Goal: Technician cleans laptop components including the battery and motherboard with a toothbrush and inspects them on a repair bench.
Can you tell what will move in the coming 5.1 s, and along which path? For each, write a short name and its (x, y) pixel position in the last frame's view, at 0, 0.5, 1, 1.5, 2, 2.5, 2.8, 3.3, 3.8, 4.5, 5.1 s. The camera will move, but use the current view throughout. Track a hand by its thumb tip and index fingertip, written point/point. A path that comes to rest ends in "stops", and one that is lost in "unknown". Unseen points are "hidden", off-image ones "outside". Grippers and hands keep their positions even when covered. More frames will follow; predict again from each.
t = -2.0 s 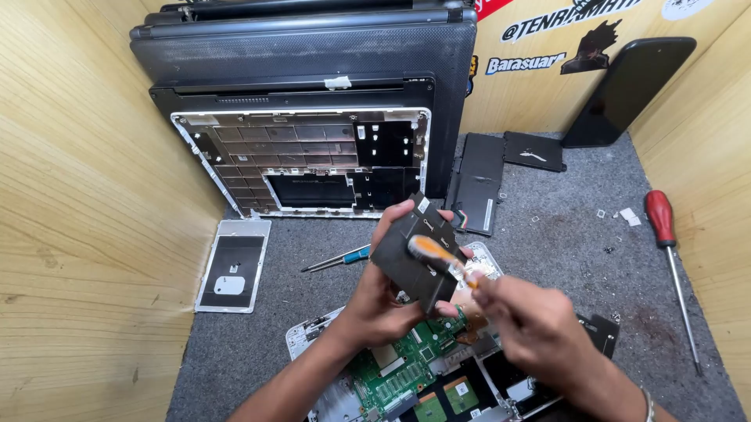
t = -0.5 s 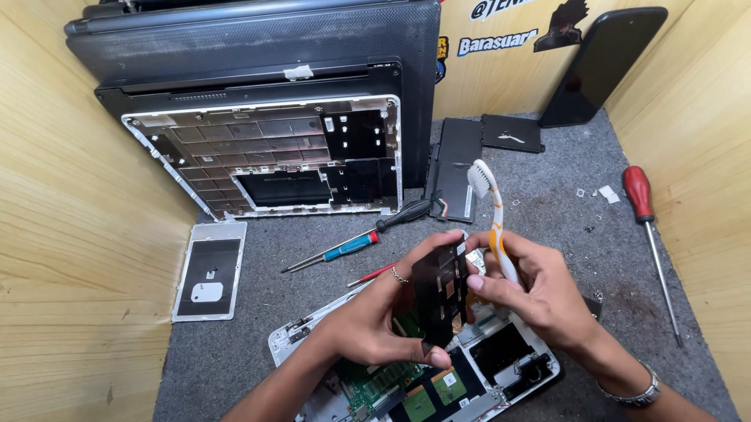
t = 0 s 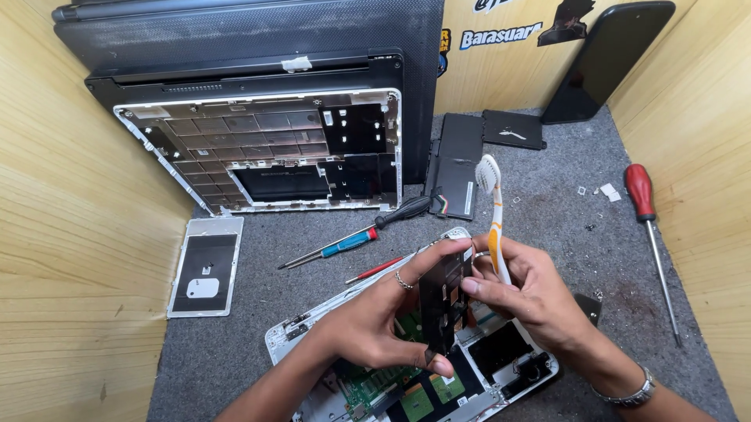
white and orange toothbrush: (495, 236) (497, 236) (497, 235) (499, 235) (499, 236) (498, 235) (499, 234) (504, 236) (505, 243) (506, 244) (504, 252)

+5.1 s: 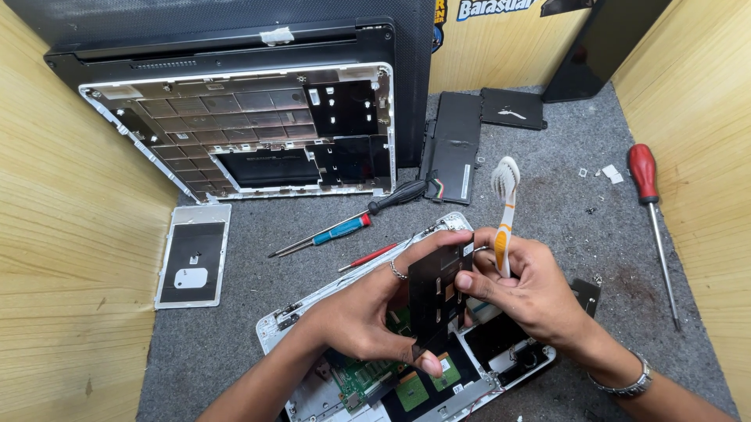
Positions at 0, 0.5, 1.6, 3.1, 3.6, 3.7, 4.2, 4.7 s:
copper and black heat sink plate: (439, 292) (438, 286) (451, 277) (451, 276) (454, 268) (443, 267) (391, 251) (370, 233)
white and orange toothbrush: (502, 239) (507, 241) (515, 279) (523, 203) (531, 206) (521, 210) (474, 251) (469, 245)
left hand: (437, 368)/(463, 237) (433, 361)/(463, 230) (435, 284)/(425, 265) (437, 273)/(435, 291) (446, 322)/(418, 187) (448, 350)/(417, 201) (372, 329)/(380, 177) (368, 306)/(357, 179)
right hand: (459, 278)/(454, 254) (460, 276)/(455, 261) (464, 293)/(493, 302) (490, 234)/(478, 236) (496, 232)/(486, 241) (489, 237)/(476, 241) (479, 268)/(477, 251) (478, 262)/(477, 261)

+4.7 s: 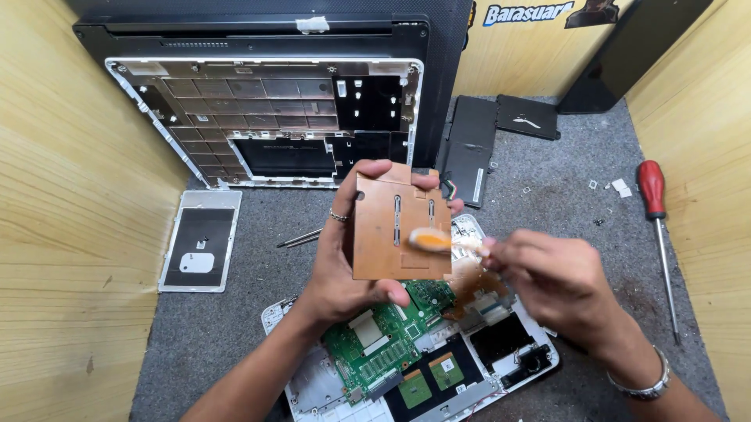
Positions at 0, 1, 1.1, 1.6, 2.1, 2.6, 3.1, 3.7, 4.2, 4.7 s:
copper and black heat sink plate: (401, 227) (375, 213) (364, 204) (413, 233) (419, 229) (420, 233) stops
white and orange toothbrush: (483, 249) (467, 274) (470, 281) (482, 239) (464, 267) (512, 233) (527, 220) (531, 223) (540, 235) (552, 243)
left hand: (398, 299)/(390, 174) (374, 291)/(357, 157) (364, 277)/(346, 147) (413, 308)/(409, 180) (417, 305)/(413, 175) (419, 308)/(415, 163) (418, 313)/(420, 171) stops
right hand: (492, 266)/(490, 266) (471, 286)/(470, 276) (477, 290)/(474, 280) (483, 259)/(487, 253) (472, 282)/(470, 275) (496, 251)/(484, 251) (505, 242)/(490, 244) (503, 242)/(493, 246) (501, 252)/(498, 255) (512, 256)/(524, 268)

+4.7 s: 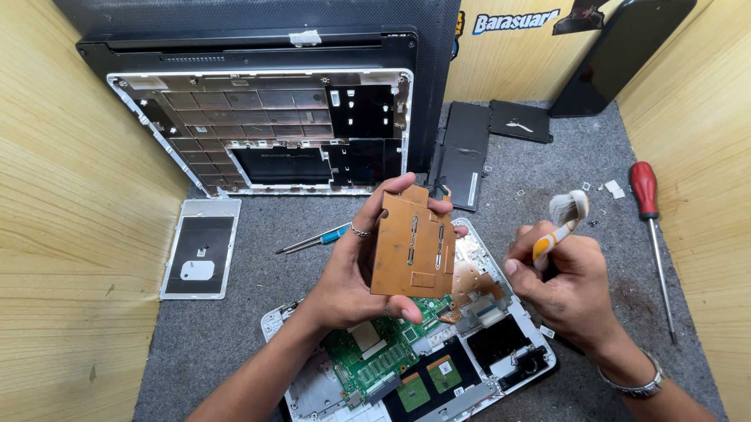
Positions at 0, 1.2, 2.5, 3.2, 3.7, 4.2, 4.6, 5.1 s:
copper and black heat sink plate: (412, 244) (394, 239) (420, 253) (423, 269) (420, 260) (416, 247) (418, 248) (415, 254)
white and orange toothbrush: (544, 245) (486, 229) (471, 260) (486, 234) (465, 271) (452, 285) (453, 287) (468, 252)
left hand: (409, 319)/(412, 178) (390, 314)/(386, 169) (424, 331)/(417, 192) (423, 325)/(427, 185) (421, 325)/(422, 185) (422, 308)/(418, 175) (417, 324)/(421, 180) (417, 324)/(411, 177)
right hand: (506, 258)/(518, 270) (488, 244)/(497, 246) (482, 270)/(473, 271) (484, 248)/(489, 239) (471, 282)/(464, 274) (459, 294)/(458, 289) (471, 291)/(454, 297) (472, 272)/(473, 270)

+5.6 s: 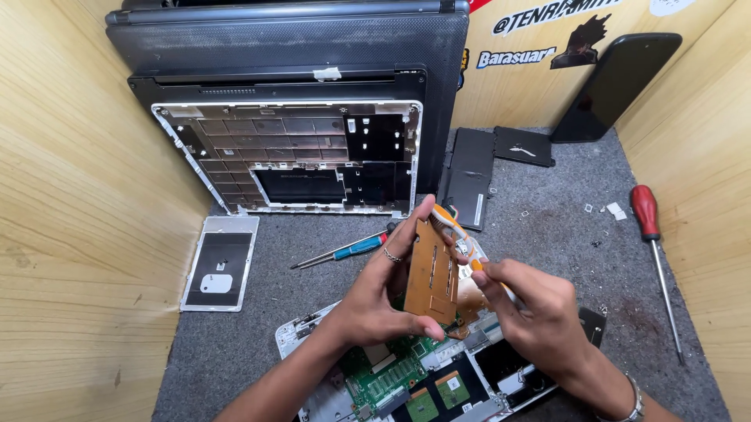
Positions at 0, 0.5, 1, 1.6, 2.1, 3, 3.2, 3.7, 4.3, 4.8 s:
copper and black heat sink plate: (432, 273) (422, 262) (420, 252) (405, 245) (384, 227) (392, 242) (393, 240) (409, 247) (429, 268) (427, 272)
white and orange toothbrush: (475, 263) (478, 256) (460, 288) (475, 270) (471, 277) (475, 263) (465, 295) (455, 302) (457, 303) (480, 257)
left hand: (437, 337)/(429, 199) (424, 322)/(417, 192) (420, 308)/(414, 190) (400, 306)/(397, 190) (377, 289)/(370, 173) (386, 303)/(384, 185) (386, 303)/(388, 185) (400, 313)/(410, 189) (423, 329)/(424, 195) (422, 325)/(429, 196)
right hand: (478, 282)/(483, 277) (483, 275)/(488, 273) (464, 307)/(466, 303) (484, 284)/(477, 283) (478, 295)/(476, 292) (480, 283)/(483, 278) (479, 300)/(469, 305) (474, 309)/(466, 315) (472, 311)/(472, 316) (488, 275)/(482, 269)

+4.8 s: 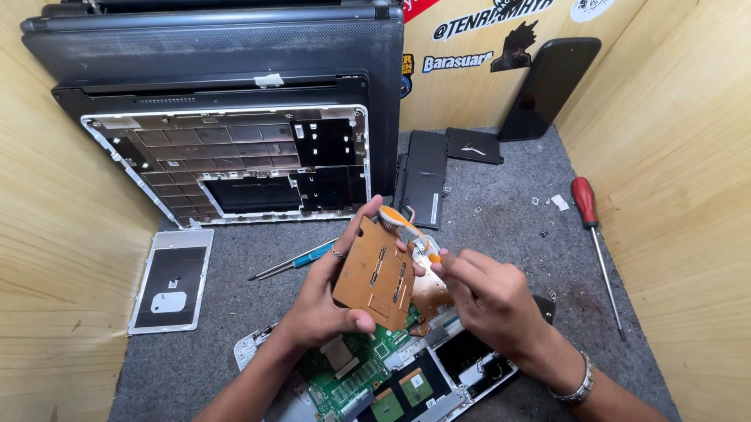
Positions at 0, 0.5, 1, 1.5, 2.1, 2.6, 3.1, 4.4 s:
copper and black heat sink plate: (374, 274) (368, 268) (369, 258) (351, 244) (340, 239) (330, 233) (321, 234) (378, 267)
white and orange toothbrush: (433, 256) (423, 277) (429, 261) (419, 287) (420, 290) (431, 253) (424, 261) (444, 248)
left hand: (367, 328)/(377, 199) (352, 313)/(377, 203) (361, 318)/(364, 206) (359, 308)/(333, 198) (349, 301)/(323, 195) (321, 279)/(318, 185) (311, 289)/(311, 185) (377, 333)/(374, 211)
right hand: (442, 273)/(436, 267) (432, 293)/(428, 287) (437, 276)/(440, 275) (424, 302)/(428, 306) (425, 302)/(424, 302) (434, 268)/(442, 272) (433, 278)/(433, 271) (447, 267)/(449, 265)

